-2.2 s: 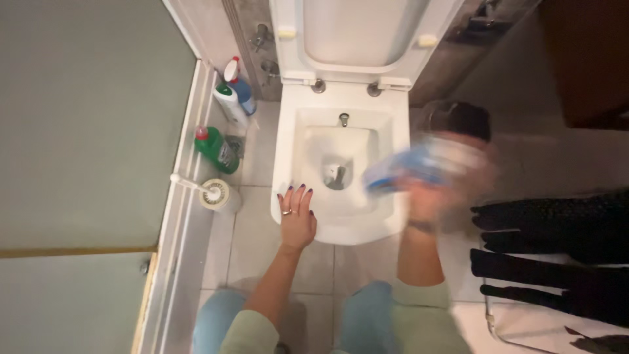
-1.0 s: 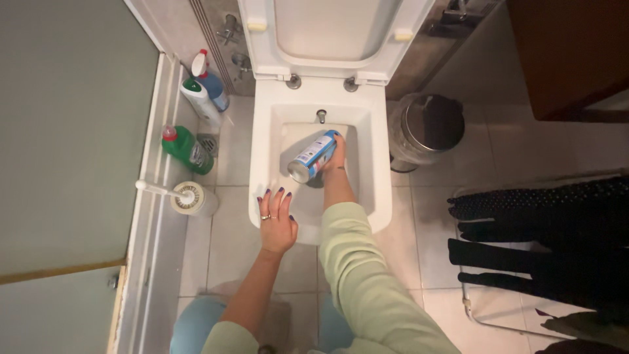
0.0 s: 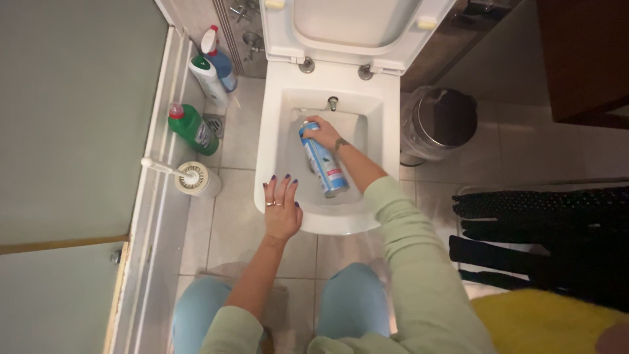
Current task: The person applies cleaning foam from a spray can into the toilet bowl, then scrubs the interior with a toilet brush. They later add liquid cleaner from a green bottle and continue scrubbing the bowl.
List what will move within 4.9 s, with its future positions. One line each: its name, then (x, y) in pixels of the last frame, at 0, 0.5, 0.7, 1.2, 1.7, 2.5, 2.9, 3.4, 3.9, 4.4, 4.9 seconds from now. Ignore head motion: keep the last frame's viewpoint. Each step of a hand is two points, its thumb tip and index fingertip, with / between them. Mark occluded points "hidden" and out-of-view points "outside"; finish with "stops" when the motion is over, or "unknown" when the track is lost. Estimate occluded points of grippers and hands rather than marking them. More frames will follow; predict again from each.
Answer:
blue spray can: (322, 159) (338, 175) (338, 175) (347, 175) (374, 155) (346, 172) (335, 175) (336, 154) (340, 142) (384, 158) (374, 176)
left hand: (295, 206)/(295, 183) (305, 208)/(293, 184) (305, 208)/(292, 183) (307, 207)/(308, 188) (310, 205)/(313, 189) (298, 206)/(294, 182) (295, 205)/(293, 181) (295, 205)/(294, 182) (295, 206)/(295, 183) (296, 207)/(296, 184) (299, 206)/(301, 183)
right hand: (305, 137)/(306, 122) (311, 167)/(297, 156) (312, 176)/(296, 167) (329, 192)/(310, 188) (361, 191)/(344, 193) (349, 164)/(343, 153) (346, 166)/(341, 155) (345, 150)/(341, 139) (338, 138)/(323, 135) (346, 149)/(346, 144) (344, 185)/(331, 165)

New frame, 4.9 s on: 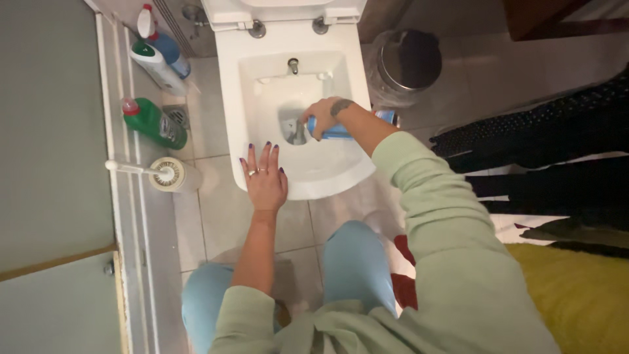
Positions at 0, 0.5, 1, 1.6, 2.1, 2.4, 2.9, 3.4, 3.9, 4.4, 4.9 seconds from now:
blue spray can: (349, 126) (318, 131) (311, 132) (350, 139) (369, 93) (373, 71) (377, 63) (326, 114) (287, 95) (298, 122) (423, 193)
right hand: (320, 141)/(303, 123) (300, 102)/(307, 86) (295, 104)/(305, 89) (325, 145)/(312, 124) (332, 115)/(320, 92) (334, 95)/(317, 70) (336, 65)/(324, 32) (326, 79)/(349, 66) (322, 85)/(316, 85) (300, 78)/(320, 67) (445, 175)/(490, 149)

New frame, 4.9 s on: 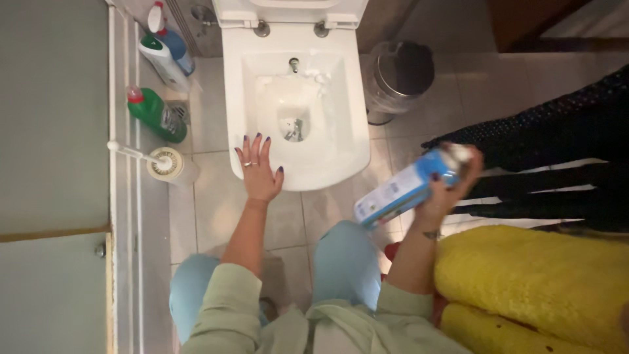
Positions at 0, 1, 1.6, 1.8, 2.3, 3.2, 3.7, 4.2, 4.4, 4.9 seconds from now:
blue spray can: (408, 189) (321, 151) (356, 113) (359, 97) (390, 98) (367, 182) stops
left hand: (277, 168)/(266, 141) (267, 164)/(261, 142) (270, 164)/(264, 140) (270, 164)/(265, 140) (270, 162)/(266, 138) (279, 157)/(282, 141) (279, 156)/(276, 142) stops
right hand: (428, 170)/(469, 146) (289, 145)/(283, 137) (338, 143)/(324, 139) (336, 129)/(321, 123) (378, 89)/(400, 42) (360, 184)/(385, 164) (342, 148)/(353, 120) (318, 157)/(338, 129) stops

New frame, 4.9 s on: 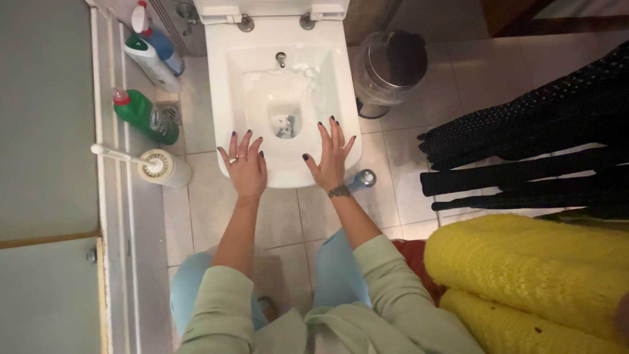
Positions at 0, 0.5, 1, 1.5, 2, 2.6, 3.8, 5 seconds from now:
blue spray can: (360, 181) (362, 179) (402, 154) (449, 107) (314, 98) (299, 99) (282, 111) (323, 76)
right hand: (305, 154)/(323, 126) (354, 189)/(378, 161) (412, 149)/(446, 145) (441, 135)/(462, 85) (313, 70)/(324, 45) (292, 68)/(303, 47) (298, 80)/(311, 73) (308, 87)/(319, 53)

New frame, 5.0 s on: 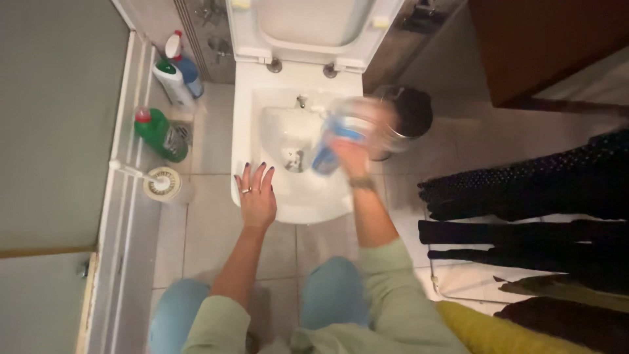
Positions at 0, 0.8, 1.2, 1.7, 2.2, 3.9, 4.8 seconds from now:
blue spray can: (341, 138) (326, 110) (326, 139) (315, 135) (321, 151) (363, 55) (387, 179)
right hand: (326, 145)/(341, 118) (303, 123)/(298, 116) (301, 139)/(297, 130) (288, 135)/(286, 123) (287, 139)/(278, 124) (403, 22)/(426, 19) unknown

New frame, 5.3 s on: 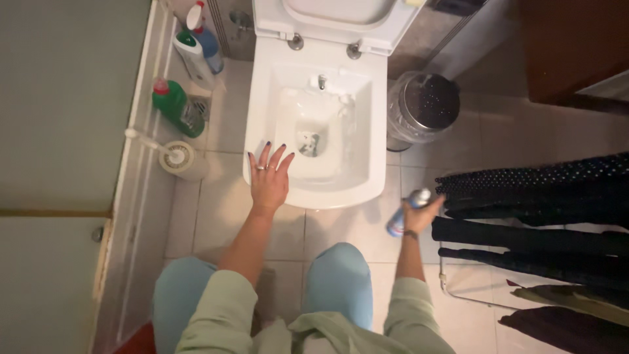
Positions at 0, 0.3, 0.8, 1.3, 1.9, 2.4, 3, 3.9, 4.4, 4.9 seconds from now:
blue spray can: (409, 212) (376, 212) (375, 219) stops
white toilet brush: (159, 147) (159, 147) (159, 147) (159, 147) (159, 147) (158, 145) (144, 128) (354, 148) (313, 138) (331, 132)
left hand: (285, 170)/(291, 155) (284, 171)/(292, 156) (289, 170)/(293, 156) (292, 174)/(295, 155) (218, 151)/(201, 138) (141, 129)/(132, 122) (130, 130)/(120, 115) (276, 153)/(261, 132) (273, 157)/(267, 133) (272, 158)/(264, 133)
right hand: (401, 195)/(449, 189) (371, 211)/(404, 193) (380, 192)/(401, 175) (309, 185)/(302, 163) (328, 185)/(321, 162) (321, 189)/(315, 168) (319, 189)/(316, 170) (375, 166)/(374, 159) (317, 135)/(323, 135) (356, 137)/(349, 130)

